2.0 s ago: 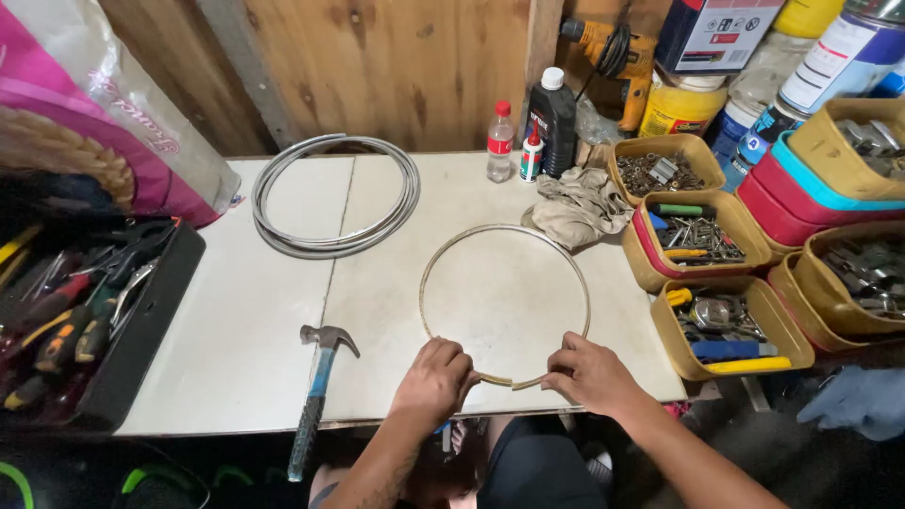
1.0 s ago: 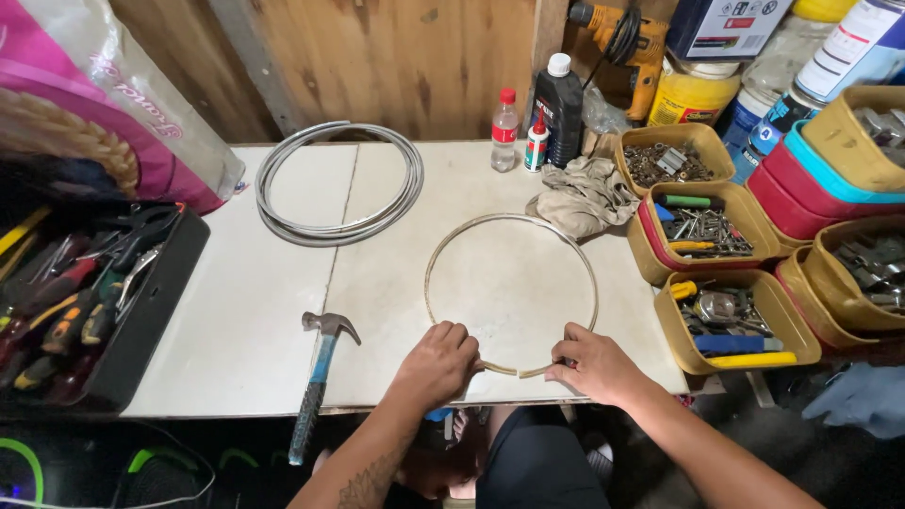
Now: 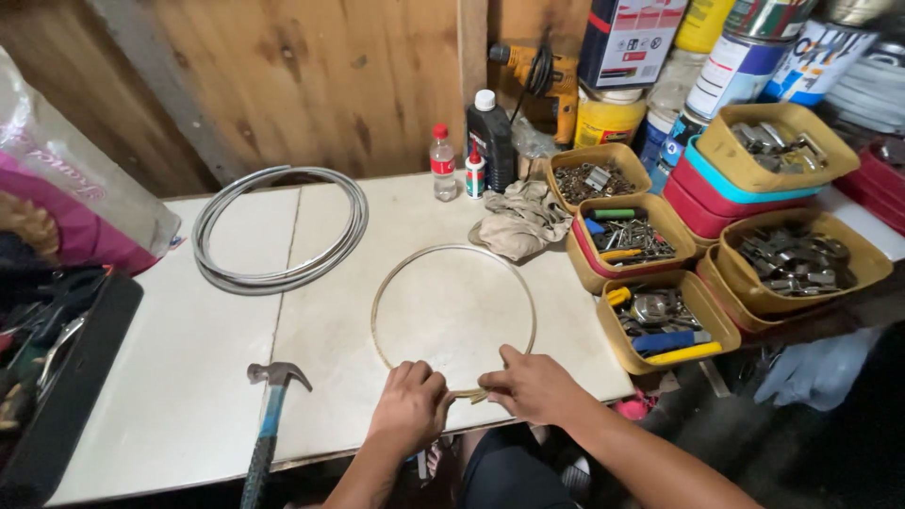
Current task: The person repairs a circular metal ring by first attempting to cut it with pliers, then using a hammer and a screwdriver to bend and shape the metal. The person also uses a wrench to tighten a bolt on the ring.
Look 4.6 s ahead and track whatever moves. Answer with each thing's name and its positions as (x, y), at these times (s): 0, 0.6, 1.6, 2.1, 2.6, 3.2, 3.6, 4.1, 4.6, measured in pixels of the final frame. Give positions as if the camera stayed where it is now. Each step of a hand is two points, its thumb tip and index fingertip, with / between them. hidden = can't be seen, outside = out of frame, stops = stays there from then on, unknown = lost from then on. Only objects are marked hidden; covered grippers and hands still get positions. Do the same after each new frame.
left hand: (453, 395)/(438, 394) (443, 397)/(430, 399) (444, 416)/(441, 391) (423, 398)/(401, 366) (396, 407)/(390, 397) (389, 442)/(378, 425) (397, 471)/(389, 450) (419, 487)/(415, 467) (423, 484)/(420, 467)
right hand: (490, 397)/(483, 387) (480, 403)/(474, 392) (461, 403)/(469, 398) (455, 405)/(463, 402) (428, 406)/(434, 398) (426, 400)/(436, 397) (426, 398)/(432, 393) (428, 397)/(433, 391) (431, 400)/(432, 385)

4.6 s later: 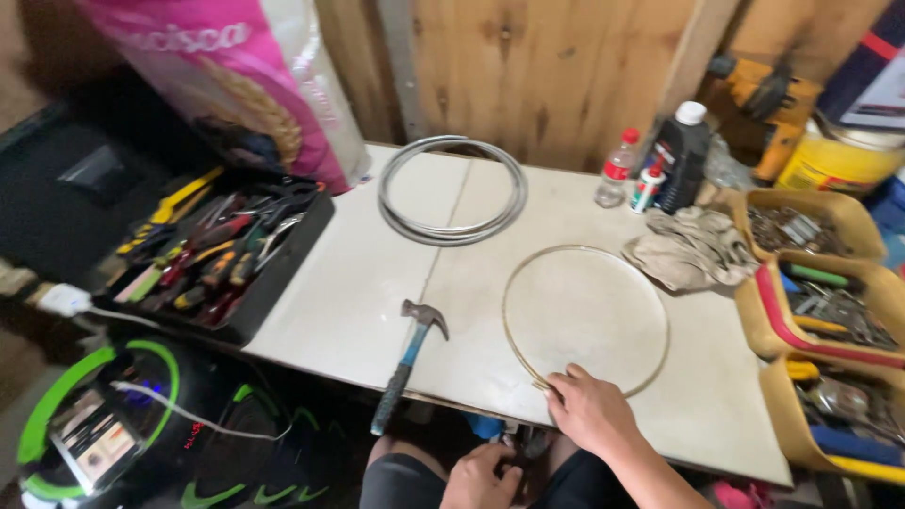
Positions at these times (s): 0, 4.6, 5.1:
black spring clamp with orange tips: hidden (349, 279) (352, 298)
left hand: (515, 469)/(514, 451) (340, 304)/(333, 287) (381, 342)/(310, 296)

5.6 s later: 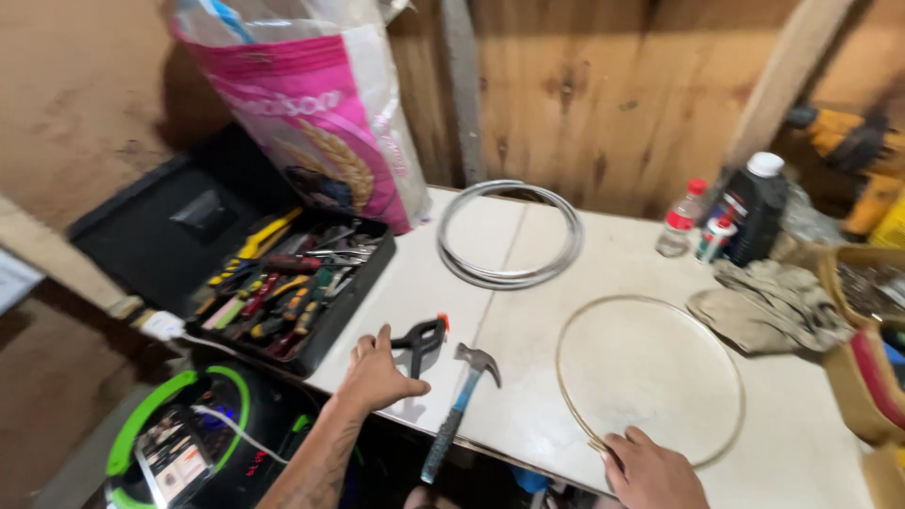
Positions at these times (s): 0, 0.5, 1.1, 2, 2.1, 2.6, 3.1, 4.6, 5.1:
thin brass-colored metal ring: (649, 383) (643, 380) (656, 382) (656, 382) (655, 382) (663, 384) (668, 388) stops
black spring clamp with orange tips: (420, 342) (534, 420) (531, 415) (533, 414) (533, 416) (542, 417) (546, 414) (606, 432) (615, 430)
left hand: (428, 390)/(383, 323) (508, 471)/(537, 367) (487, 444)/(490, 401) (469, 455)/(529, 369) (472, 462)/(528, 371) (493, 482)/(536, 374) (492, 467)/(526, 386) (589, 428)/(590, 417) (594, 432)/(594, 417)
right hand: (606, 457)/(610, 444) (613, 459)/(615, 455) (637, 467)/(635, 453) (636, 466)/(634, 456) (636, 467)/(632, 452) (628, 464)/(627, 451) (616, 459)/(619, 454) (623, 464)/(621, 458) (623, 464)/(621, 459)

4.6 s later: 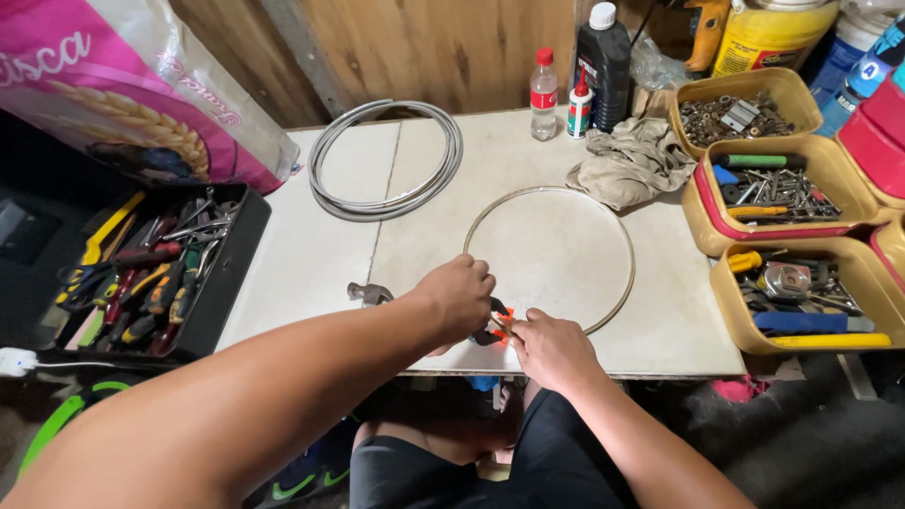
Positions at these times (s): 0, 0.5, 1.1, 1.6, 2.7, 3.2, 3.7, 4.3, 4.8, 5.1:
black spring clamp with orange tips: (484, 320) (489, 316) (494, 328) (494, 331) (504, 335) (501, 330) (488, 306) (480, 325) (478, 329) (488, 328)
left hand: (469, 321)/(472, 311) (472, 323)/(473, 310) (481, 330)/(483, 321) (486, 326)/(486, 321) (486, 344)/(498, 324) (472, 336)/(488, 309) (453, 321)/(469, 310) (433, 351)/(459, 320) (429, 359)/(459, 323) (446, 356)/(470, 327)

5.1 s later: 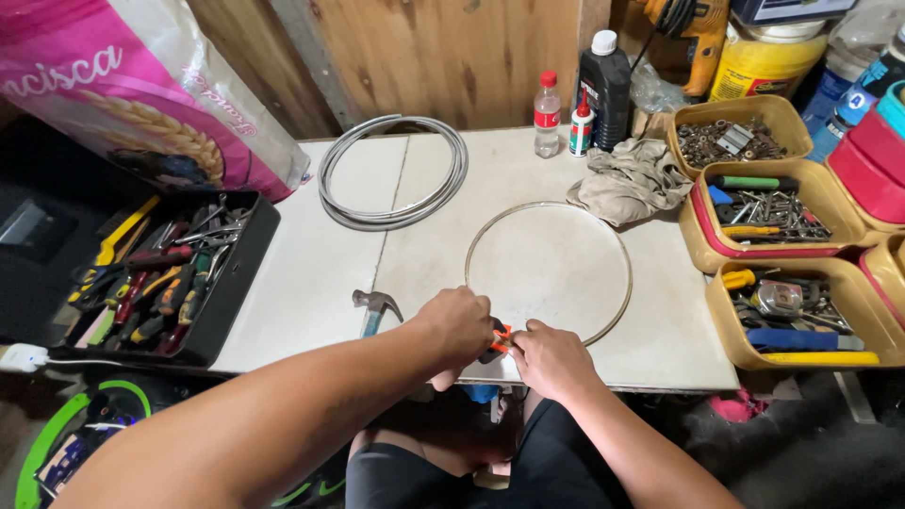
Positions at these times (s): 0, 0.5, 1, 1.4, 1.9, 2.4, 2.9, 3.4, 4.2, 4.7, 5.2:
thin brass-colored metal ring: (549, 277) (549, 277) (550, 278) (550, 280) (547, 279) (535, 275) (551, 275) (570, 296) (561, 286) (564, 290) (572, 290)
black spring clamp with orange tips: (489, 336) (493, 339) (431, 305) (416, 354) (417, 371) (435, 371) (439, 345) (434, 336) (431, 336) (412, 302) (215, 238)
left hand: (447, 363)/(471, 335) (479, 354)/(480, 330) (428, 373)/(413, 288) (443, 422)/(406, 321) (406, 432)/(450, 394) (424, 430)/(416, 348) (452, 395)/(419, 327) (462, 385)/(409, 325) (456, 393)/(428, 379) (413, 343)/(416, 353) (245, 263)/(250, 280)
right hand: (516, 351)/(520, 351) (516, 354)/(519, 352) (514, 352)/(520, 353) (515, 352)/(521, 352) (516, 351)/(523, 355) (519, 352)/(520, 349) (522, 353)/(529, 351) (490, 337)/(501, 343) (493, 340)/(504, 344) (498, 347)/(507, 350) (501, 344)/(506, 342)

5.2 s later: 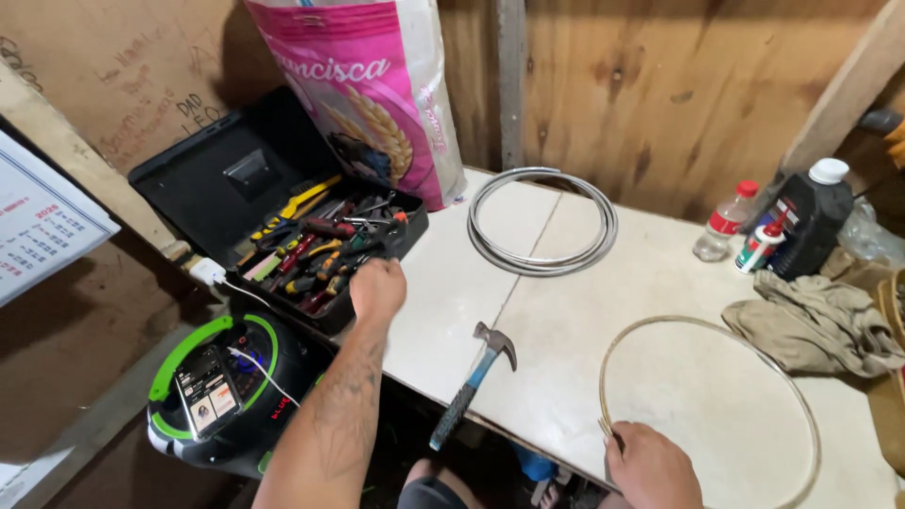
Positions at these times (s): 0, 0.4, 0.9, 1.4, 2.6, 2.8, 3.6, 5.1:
thin brass-colored metal ring: (710, 416) (704, 408) (647, 368) (642, 371) (643, 371) (642, 371) (630, 373) (635, 376)
black spring clamp with orange tips: (376, 229) (383, 211) stops
left hand: (393, 260)/(387, 276) (415, 296)/(404, 287) (430, 392)/(425, 376) (452, 412)/(446, 394) (504, 434)/(503, 420) (522, 415)/(541, 396) (576, 438)/(565, 429) (585, 442)/(574, 435)
right hand: (611, 439)/(613, 438) (610, 439)/(613, 434) (601, 439)/(609, 445) (604, 443)/(604, 436) (662, 479)/(663, 467) (630, 462)/(629, 441) (647, 470)/(642, 464) (636, 467)/(634, 467)

